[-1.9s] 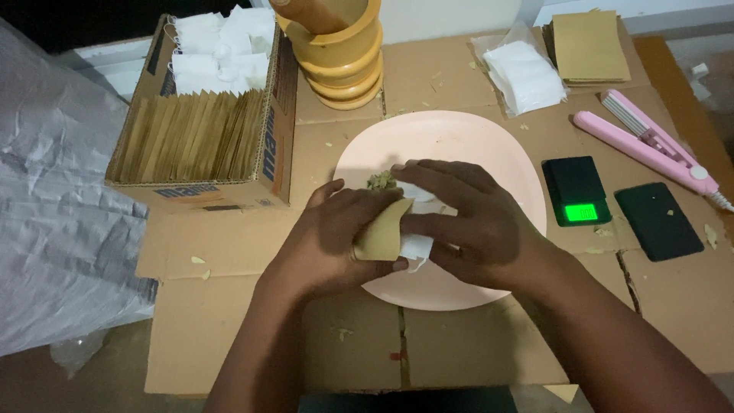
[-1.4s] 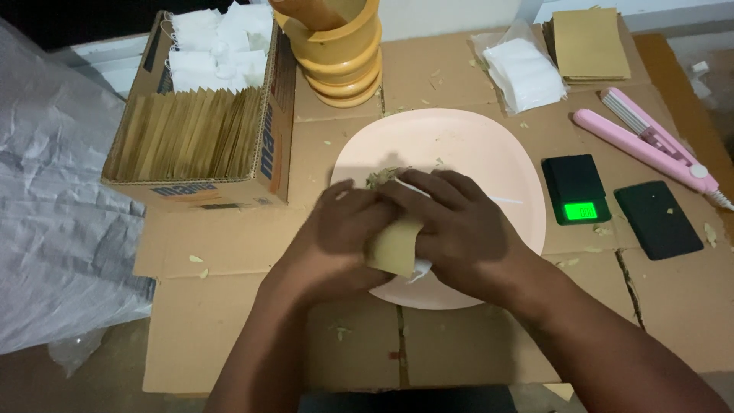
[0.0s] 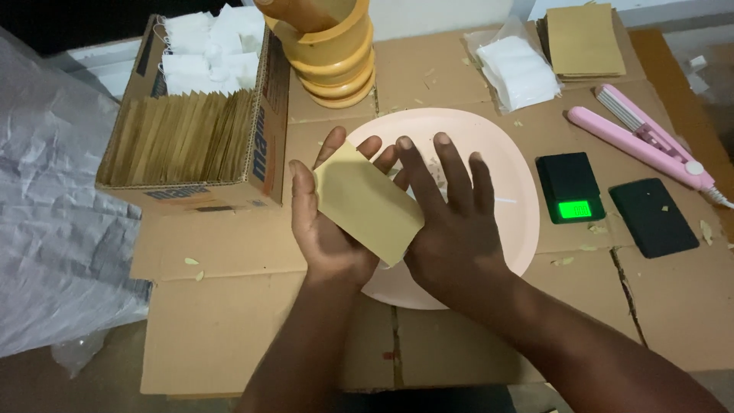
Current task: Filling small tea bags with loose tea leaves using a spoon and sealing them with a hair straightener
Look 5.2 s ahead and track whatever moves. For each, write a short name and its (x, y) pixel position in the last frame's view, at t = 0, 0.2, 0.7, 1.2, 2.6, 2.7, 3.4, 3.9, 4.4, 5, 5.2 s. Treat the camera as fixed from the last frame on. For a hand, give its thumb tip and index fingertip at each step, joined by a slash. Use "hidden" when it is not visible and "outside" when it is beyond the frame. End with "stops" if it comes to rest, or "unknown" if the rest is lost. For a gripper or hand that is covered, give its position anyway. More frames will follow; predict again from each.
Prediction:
brown paper pouch: (367, 203) (361, 201) (361, 201) (361, 202) (358, 203) (358, 203) (360, 204) (358, 204) (356, 204) (333, 195) (337, 196)
left hand: (293, 165)/(340, 134) (281, 165)/(328, 135) (282, 169)/(327, 135) (284, 170)/(333, 130) (278, 176)/(331, 133) (277, 177)/(330, 133) (277, 177)/(332, 132) (270, 177)/(327, 132) (274, 176)/(328, 134) (243, 181)/(293, 137) (246, 183)/(297, 137)
right hand: (409, 214)/(389, 173) (402, 217)/(381, 188) (396, 226)/(376, 195) (397, 222)/(374, 177) (395, 237)/(379, 184) (396, 232)/(374, 180) (404, 223)/(377, 183) (401, 222)/(375, 191) (404, 230)/(371, 184) (361, 268)/(384, 234) (382, 233)/(393, 235)

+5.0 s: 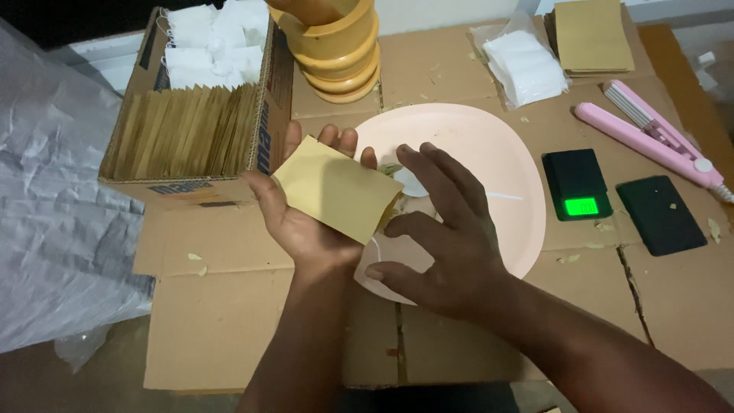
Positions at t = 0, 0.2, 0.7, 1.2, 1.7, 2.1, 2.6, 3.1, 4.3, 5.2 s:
brown paper pouch: (337, 189) (342, 190) (348, 192) (347, 192) (344, 191) (342, 192) (342, 193) (342, 191) (378, 202) (349, 193)
left hand: (247, 175)/(297, 131) (251, 176)/(302, 131) (261, 176)/(312, 135) (259, 174)/(310, 139) (256, 176)/(307, 138) (252, 176)/(304, 137) (254, 177)/(304, 139) (252, 176)/(306, 137) (291, 181)/(344, 139) (263, 177)/(314, 143)
right hand: (366, 263)/(389, 229) (387, 228)/(398, 230) (404, 200)/(399, 206) (392, 197)/(389, 208) (411, 201)/(381, 209) (411, 209)/(393, 209) (420, 210)/(413, 209) (409, 212)/(407, 219) (422, 216)/(415, 173) (393, 228)/(379, 218)

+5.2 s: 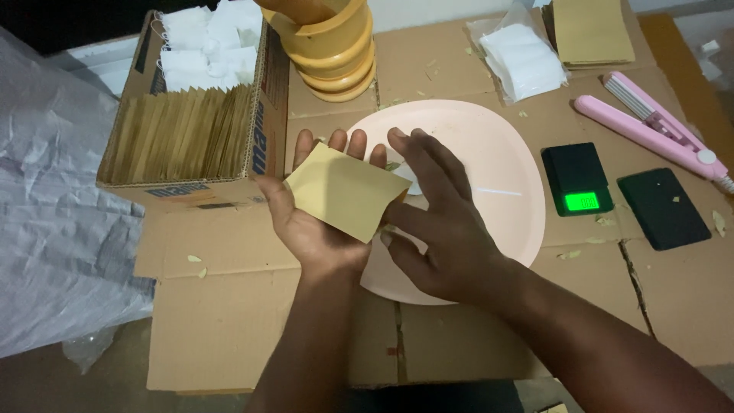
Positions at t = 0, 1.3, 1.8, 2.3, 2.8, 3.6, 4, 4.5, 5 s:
brown paper pouch: (345, 192) (360, 192) (398, 186) (411, 207) (405, 204) (396, 198) (397, 200) (404, 198) (404, 202)
pink hair straightener: (653, 128) (653, 128) (653, 128) (653, 128) (653, 128) (652, 117) (665, 120) (553, 140) (449, 171)
left hand: (258, 177)/(309, 142) (274, 167)/(324, 141) (383, 189)/(367, 151) (397, 178)/(397, 182) (381, 174)/(386, 182) (380, 174)/(378, 189) (381, 172)/(387, 168) (383, 176)/(383, 188) (385, 175)/(392, 174)
right hand: (390, 226)/(376, 216) (414, 194)/(402, 196) (448, 168)/(439, 152) (439, 168)/(448, 132) (444, 167)/(448, 131) (613, 145)/(644, 133) (625, 139)/(646, 128) (523, 176)/(515, 120) (450, 194)/(452, 146)

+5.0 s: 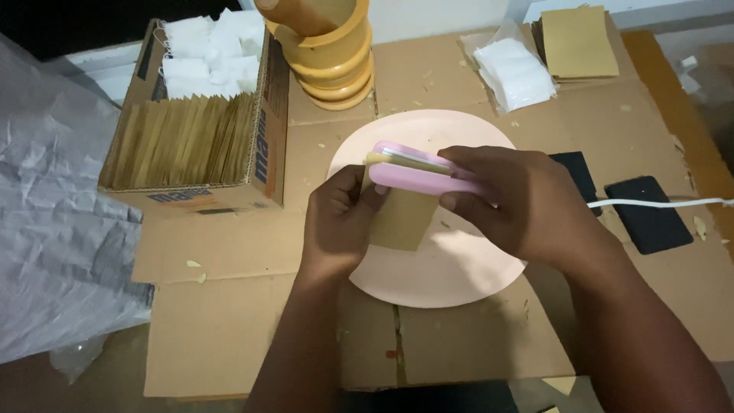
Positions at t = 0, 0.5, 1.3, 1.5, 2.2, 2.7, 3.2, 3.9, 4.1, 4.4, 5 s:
pink hair straightener: (450, 179) (453, 180) (453, 180) (453, 180) (452, 189) (447, 196) stops
left hand: (385, 182)/(391, 181) (389, 183)/(390, 188) (392, 181)/(398, 169) (391, 181)/(398, 179) (390, 191)/(389, 165) (383, 192)/(384, 170) (391, 199)/(384, 169) stops
right hand: (448, 201)/(449, 155) (450, 201)/(448, 161) (448, 201)/(446, 176) (448, 198)/(448, 168) (449, 202)/(446, 169) (439, 204)/(443, 173) (432, 194)/(438, 168) (433, 188)/(437, 166) stops

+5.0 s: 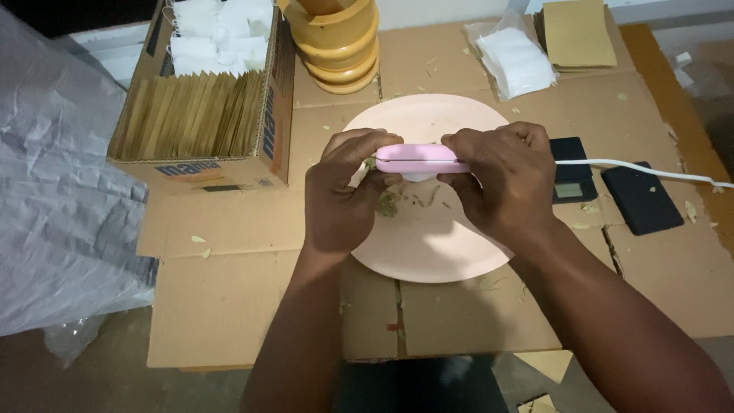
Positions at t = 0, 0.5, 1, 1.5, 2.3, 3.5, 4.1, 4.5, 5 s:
pink hair straightener: (448, 159) (450, 159) (459, 153) stops
left hand: (397, 172)/(392, 140) (400, 171)/(394, 138) (385, 159)/(386, 142) (379, 157)/(387, 151) (380, 153)/(389, 146) (382, 153)/(391, 148) (382, 157)/(391, 150) stops
right hand: (436, 163)/(441, 143) (437, 164)/(440, 141) (447, 156)/(451, 135) stops

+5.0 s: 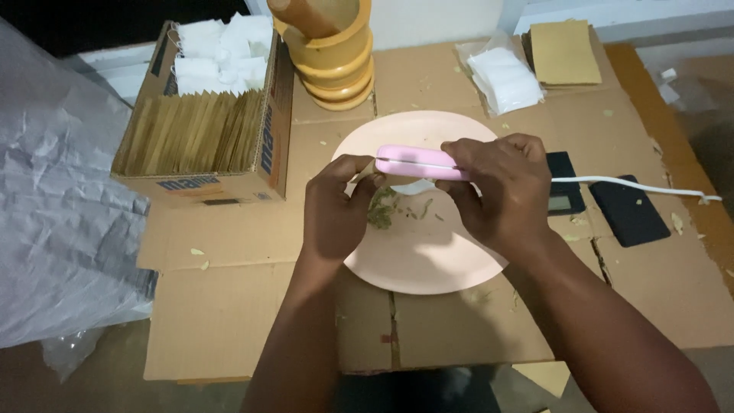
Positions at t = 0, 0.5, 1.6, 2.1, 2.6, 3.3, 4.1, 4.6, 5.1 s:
brown paper pouch: (398, 179) (398, 182) (399, 179) (399, 179) (396, 182) (387, 167) (359, 152) (378, 155) (396, 173)
pink hair straightener: (451, 166) (451, 167) (452, 166) (453, 166) (449, 168) (502, 127) (594, 119) (610, 137) (610, 137)
left hand: (374, 174)/(386, 169) (373, 172)/(384, 166) (374, 172)/(384, 165) (375, 174)/(384, 166) (379, 174)/(386, 163) (361, 165)/(367, 154) (335, 154)/(333, 161) (354, 162)/(357, 163) (354, 160)/(345, 142)
right hand: (435, 170)/(439, 152) (436, 171)/(437, 147) (438, 170)/(438, 147) (437, 169)/(438, 145) (431, 175)/(437, 153) (483, 146)/(503, 102) (572, 129)/(618, 115) (418, 190)/(412, 168) (437, 181)/(422, 158)

